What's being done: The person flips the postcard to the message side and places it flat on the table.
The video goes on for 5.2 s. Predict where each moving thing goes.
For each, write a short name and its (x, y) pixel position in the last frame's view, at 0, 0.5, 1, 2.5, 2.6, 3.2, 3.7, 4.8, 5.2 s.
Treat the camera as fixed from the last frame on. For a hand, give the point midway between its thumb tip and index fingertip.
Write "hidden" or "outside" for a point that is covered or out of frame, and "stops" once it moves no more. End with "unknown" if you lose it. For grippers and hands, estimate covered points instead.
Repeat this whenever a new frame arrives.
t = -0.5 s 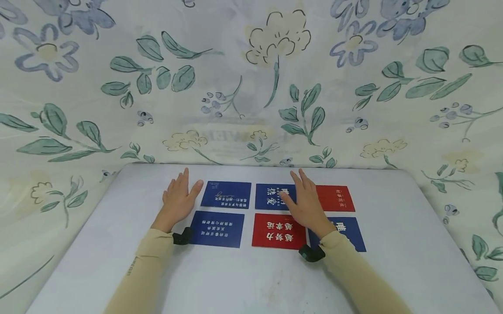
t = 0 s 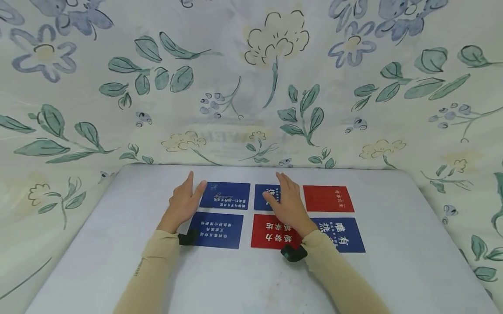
blue postcard with white text and gold script: (226, 195) (226, 195) (226, 195) (226, 195) (226, 195) (225, 193) (225, 189) (225, 185) (225, 184)
left hand: (186, 176) (191, 180) (194, 183) (200, 186) (200, 186) (197, 185) (194, 185) (189, 183) (190, 183)
right hand: (258, 183) (246, 184) (236, 187) (229, 194) (229, 194) (232, 191) (235, 191) stops

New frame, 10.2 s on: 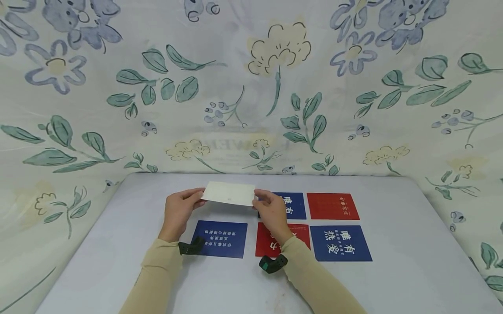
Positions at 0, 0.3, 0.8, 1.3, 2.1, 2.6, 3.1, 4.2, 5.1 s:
left hand: (191, 190) (192, 191) (192, 194) (192, 195) (192, 197) (192, 199) (192, 201) (192, 202) (191, 198)
right hand: (241, 194) (242, 194) (241, 196) (240, 198) (238, 201) (237, 202) (236, 204) (235, 205) (231, 205)

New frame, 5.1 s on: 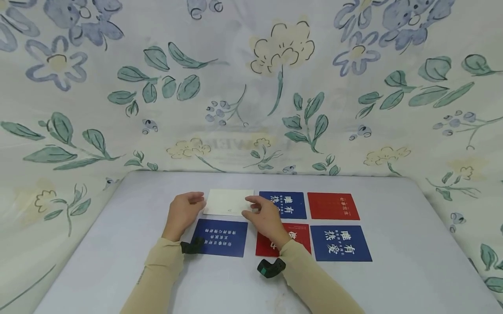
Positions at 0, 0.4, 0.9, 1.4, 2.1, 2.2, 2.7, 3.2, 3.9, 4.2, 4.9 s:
left hand: (191, 196) (193, 196) (192, 195) (193, 198) (189, 208) (189, 209) (187, 216) (188, 219) stops
right hand: (232, 204) (231, 204) (228, 204) (227, 208) (229, 216) (229, 218) (229, 227) (229, 229) (226, 235) (226, 235) (229, 230)

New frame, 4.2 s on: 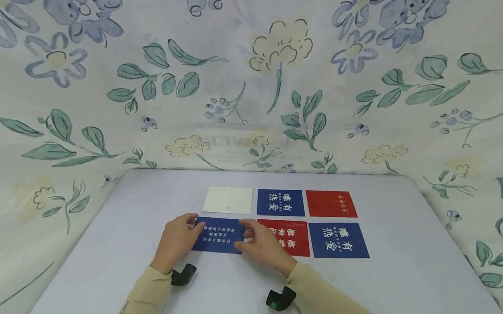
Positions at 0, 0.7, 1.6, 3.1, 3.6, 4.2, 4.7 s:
blue postcard with three lines of white text: (218, 235) (218, 232) (222, 227) (223, 215) (224, 213) stops
left hand: (189, 218) (189, 217) (192, 213) (186, 209) (186, 208) stops
right hand: (225, 232) (228, 227) (235, 220) (236, 216) stops

